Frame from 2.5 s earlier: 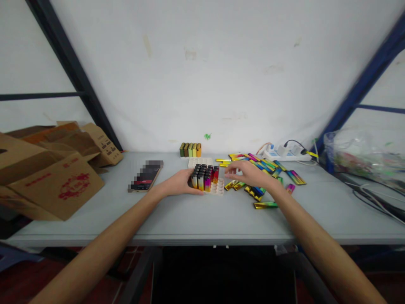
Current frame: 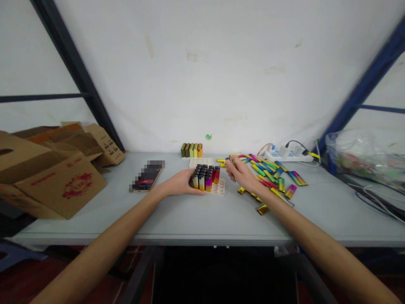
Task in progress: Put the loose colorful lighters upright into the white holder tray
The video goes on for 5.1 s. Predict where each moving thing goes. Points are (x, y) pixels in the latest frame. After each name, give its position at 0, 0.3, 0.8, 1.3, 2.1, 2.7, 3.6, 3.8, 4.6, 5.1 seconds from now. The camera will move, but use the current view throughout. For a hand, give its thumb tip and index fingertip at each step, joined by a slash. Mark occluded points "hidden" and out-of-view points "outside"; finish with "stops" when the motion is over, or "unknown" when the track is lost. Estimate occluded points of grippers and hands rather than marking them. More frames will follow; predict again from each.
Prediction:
silver and gold lighter: hidden (225, 176) (217, 181) (216, 180) (216, 180) (216, 180) (216, 180) (216, 180) hidden hidden
green and gold lighter: (242, 190) (242, 190) (243, 189) (244, 188) (237, 165) (234, 168) (233, 165) (229, 173) (217, 183) (216, 182)

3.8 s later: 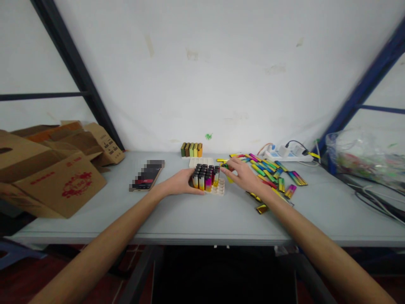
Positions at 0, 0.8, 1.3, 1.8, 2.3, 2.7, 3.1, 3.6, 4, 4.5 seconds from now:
green and gold lighter: (229, 173) (217, 183) stops
blue and gold lighter: hidden hidden (254, 191) (254, 191) (247, 163) (235, 168) (232, 169) (230, 170) (230, 169) (219, 182)
right hand: (222, 168)/(230, 174) (213, 180)/(220, 184) (231, 175)/(237, 178) (256, 193)/(264, 190) (241, 165)/(240, 163) (228, 169)/(232, 172) (226, 163)/(228, 172) (223, 169)/(230, 177) (221, 166)/(226, 174) (217, 179)/(227, 184)

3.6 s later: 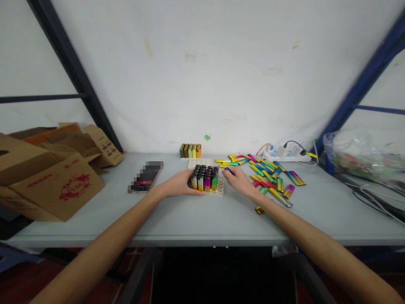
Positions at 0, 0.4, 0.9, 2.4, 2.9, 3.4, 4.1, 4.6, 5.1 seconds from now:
blue and gold lighter: (229, 171) (229, 169) (218, 182) (214, 185) stops
blue and gold lighter: hidden hidden hidden (261, 164) (246, 158) (235, 165) (232, 170) (226, 171) (223, 174)
right hand: (222, 169)/(229, 177) (220, 167)/(225, 174) (216, 179)/(226, 185) (255, 163)/(257, 165) (244, 160)/(244, 158) (231, 160)/(233, 170) (223, 168)/(231, 177) (222, 166)/(226, 174) (221, 170)/(226, 175)

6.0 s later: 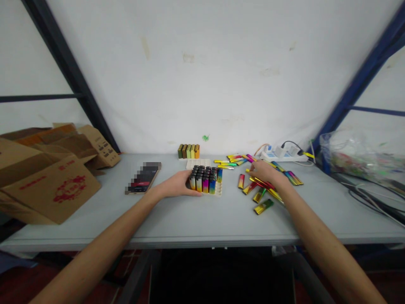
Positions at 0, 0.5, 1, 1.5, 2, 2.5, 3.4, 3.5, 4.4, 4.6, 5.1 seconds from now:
green and gold lighter: (251, 171) (241, 162) (235, 167) (232, 170) (227, 167) (222, 178) stops
blue and gold lighter: hidden hidden hidden hidden hidden hidden hidden (243, 161) (236, 157) (235, 163) (235, 165)
right hand: (249, 172)/(251, 172) (232, 160)/(230, 160) (229, 160)/(232, 172) (224, 168)/(234, 176) (223, 164)/(227, 171) (220, 175)/(227, 180) (228, 171)/(232, 175) (239, 163)/(236, 162) (235, 159)/(234, 158) (230, 161)/(235, 166) (227, 161)/(233, 170)

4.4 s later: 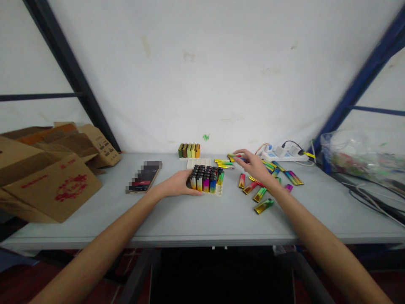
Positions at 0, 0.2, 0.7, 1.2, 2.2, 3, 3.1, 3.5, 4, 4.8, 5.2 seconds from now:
blue and gold lighter: (236, 156) (235, 162) (235, 165) (237, 166) (223, 179) (220, 180) stops
right hand: (235, 158)/(234, 157) (231, 160)/(235, 165) (228, 160)/(233, 169) (229, 165)/(235, 173) (221, 175)/(228, 182) (220, 180)/(227, 185) (221, 180)/(229, 185) (220, 180)/(225, 184) (236, 173)/(238, 176) (248, 164)/(251, 164) (248, 166)/(249, 168)

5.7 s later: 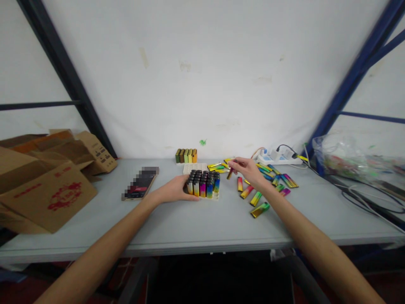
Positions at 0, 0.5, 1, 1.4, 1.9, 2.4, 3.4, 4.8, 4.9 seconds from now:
pink and gold lighter: (231, 171) (226, 169) (231, 173) (231, 169) (223, 179) (217, 187) stops
blue and gold lighter: hidden hidden hidden hidden hidden hidden (266, 174) (232, 169) (232, 169)
right hand: (228, 163)/(232, 171) (221, 164)/(222, 173) (227, 162)/(229, 177) (230, 157)/(225, 170) (223, 172)/(224, 171) (215, 187)/(223, 188) (265, 176)/(266, 177) (228, 165)/(229, 176) (228, 165)/(230, 176)

